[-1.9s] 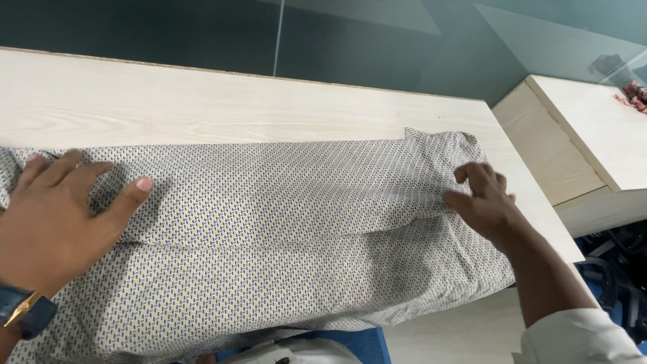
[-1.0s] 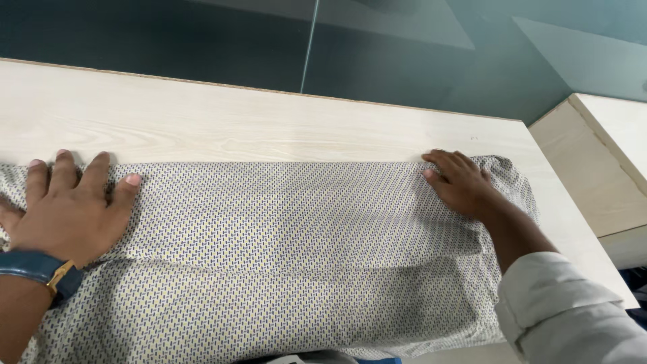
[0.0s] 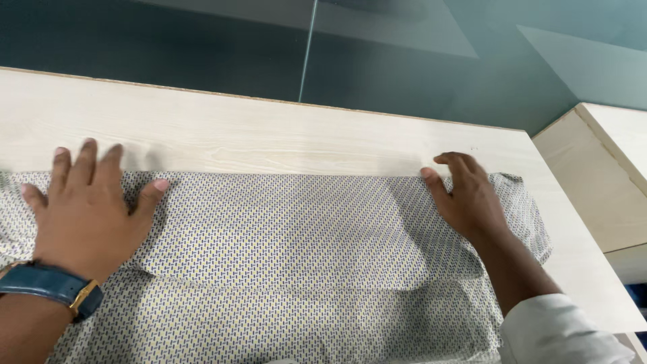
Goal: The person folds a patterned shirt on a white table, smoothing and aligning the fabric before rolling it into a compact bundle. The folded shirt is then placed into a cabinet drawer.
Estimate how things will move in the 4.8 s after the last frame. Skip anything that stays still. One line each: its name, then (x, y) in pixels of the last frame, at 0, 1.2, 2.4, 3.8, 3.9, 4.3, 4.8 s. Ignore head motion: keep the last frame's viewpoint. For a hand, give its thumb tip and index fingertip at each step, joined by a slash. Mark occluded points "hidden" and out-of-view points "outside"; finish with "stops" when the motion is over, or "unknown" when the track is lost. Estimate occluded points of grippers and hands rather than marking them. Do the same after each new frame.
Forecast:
patterned grey shirt: (283, 273) (283, 273) (283, 273) (295, 248) (296, 249) (297, 257) (298, 257)
left hand: (155, 188)/(106, 158) (125, 222)/(57, 189) (141, 241)/(101, 197) (200, 214)/(152, 181) (201, 214)/(153, 182) (207, 198)/(159, 186) (212, 203)/(160, 181)
right hand: (431, 172)/(443, 164) (345, 222)/(362, 185) (352, 259)/(377, 215) (474, 160)/(480, 152) (479, 161)/(483, 155) (487, 165)/(489, 171) (499, 160)/(513, 183)

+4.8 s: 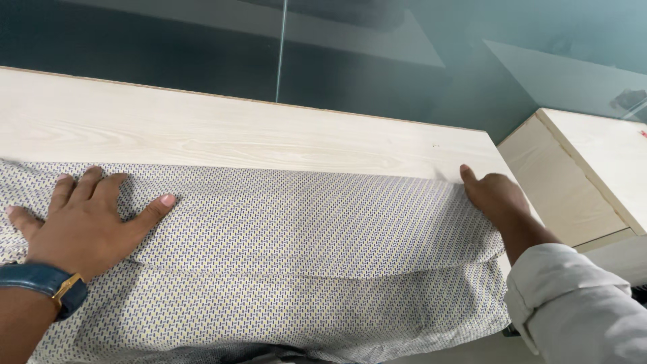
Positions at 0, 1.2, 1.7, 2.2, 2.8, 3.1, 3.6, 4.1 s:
patterned grey shirt: (263, 265) (241, 270) (238, 254) (233, 261) (221, 274) (221, 272) (231, 266) (249, 267)
left hand: (164, 207)/(109, 182) (71, 262)/(22, 270) (43, 285)/(16, 299) (89, 351)/(71, 356) (40, 345)/(71, 321) outside/(51, 308) (17, 349)/(76, 320) outside/(53, 304)
right hand: (465, 169)/(479, 192) (398, 253)/(414, 238) (458, 266)/(477, 291) (444, 291)/(415, 300) (408, 319)/(380, 343) (428, 310)/(378, 315) (415, 314)/(392, 311) (401, 298)/(372, 289)

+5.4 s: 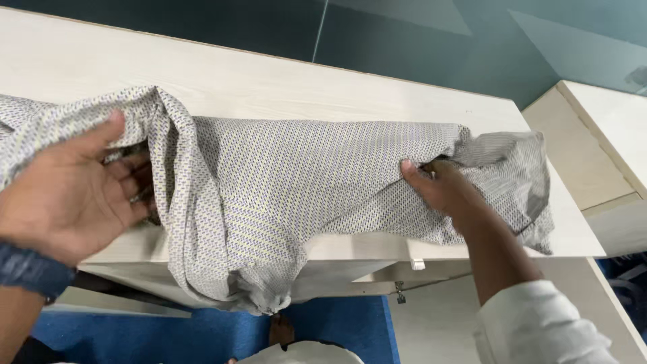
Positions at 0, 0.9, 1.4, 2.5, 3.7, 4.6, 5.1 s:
patterned grey shirt: (278, 182) (251, 181) (246, 194) (268, 171) (282, 170) (284, 185) (284, 188)
left hand: (111, 112)/(149, 141) (155, 224)/(188, 211) (92, 211)/(150, 220) (162, 150)/(160, 145) (177, 164)/(93, 85) (151, 145)/(117, 152) (141, 137)/(108, 158)
right hand: (405, 160)/(422, 173) (334, 193)/(340, 143) (310, 149)/(331, 135) (288, 224)/(280, 189) (407, 174)/(400, 171) (454, 164)/(458, 183) (468, 206)/(469, 193)

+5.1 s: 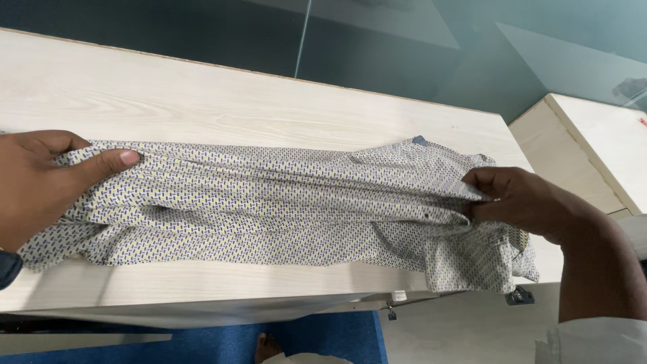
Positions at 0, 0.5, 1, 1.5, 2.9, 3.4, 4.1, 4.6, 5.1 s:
patterned grey shirt: (278, 204) (276, 204) (270, 214) (266, 215) (262, 220) (268, 213) (267, 222) (267, 219) (273, 217)
left hand: (131, 159)/(98, 181) (108, 157)/(62, 163) (105, 179)/(30, 141) (74, 186)/(41, 175) (127, 189)/(87, 199) (143, 162)/(94, 148) (200, 256)/(202, 193) (183, 253)/(185, 240) (185, 270)/(169, 265)
right hand: (465, 214)/(465, 201) (525, 162)/(519, 153) (461, 196)/(475, 191) (483, 164)/(472, 165) (396, 169)/(396, 162) (432, 145)/(432, 139) (420, 232)/(416, 184) (463, 221)/(440, 196) (462, 247)/(448, 212)

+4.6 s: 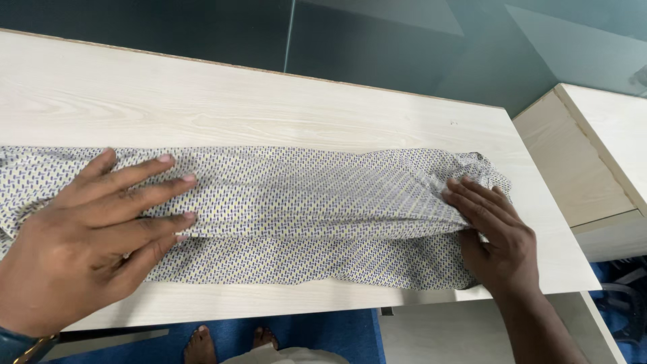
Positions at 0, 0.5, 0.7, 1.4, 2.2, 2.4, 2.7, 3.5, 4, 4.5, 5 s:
patterned grey shirt: (261, 215) (269, 213) (271, 209) (286, 212) (286, 212) (286, 212) (286, 212) (286, 212) (286, 212) (309, 208) (307, 207)
left hand: (175, 246)/(177, 232) (178, 261)/(161, 256) (194, 239)/(166, 241) (218, 208)/(201, 177) (219, 204)/(201, 164) (222, 207)/(207, 163) (235, 201)/(222, 154) (281, 206)/(272, 156) (298, 215)/(290, 169) unknown
right hand: (466, 224)/(444, 197) (463, 250)/(451, 214) (442, 247)/(445, 212) (404, 218)/(430, 190) (412, 212)/(437, 179) (414, 209)/(439, 187) (396, 188)/(418, 157) (451, 211)/(447, 218) (453, 250)/(438, 304) (495, 212)/(456, 235) (491, 194)/(482, 224)

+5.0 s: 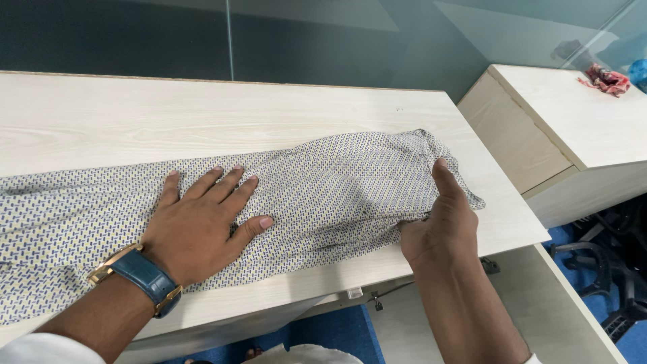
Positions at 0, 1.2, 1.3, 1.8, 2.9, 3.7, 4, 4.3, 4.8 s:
patterned grey shirt: (258, 212) (246, 207) (239, 208) (143, 228) (151, 233) (133, 231) (135, 234) (135, 234) (154, 226)
left hand: (265, 222)/(253, 182) (227, 189)/(233, 162) (177, 165)/(212, 157) (164, 209)/(137, 210) (151, 205)/(118, 167) (119, 248)/(115, 207) (193, 259)/(188, 209) (189, 285)/(164, 205) (212, 308)/(202, 212)
right hand: (434, 162)/(438, 192) (370, 124)/(382, 104) (345, 120)/(356, 95) (245, 263)/(197, 208) (203, 186)/(237, 142) (200, 229)/(212, 194) (219, 219)/(218, 193) (278, 192)/(310, 168) (297, 189)/(313, 188)

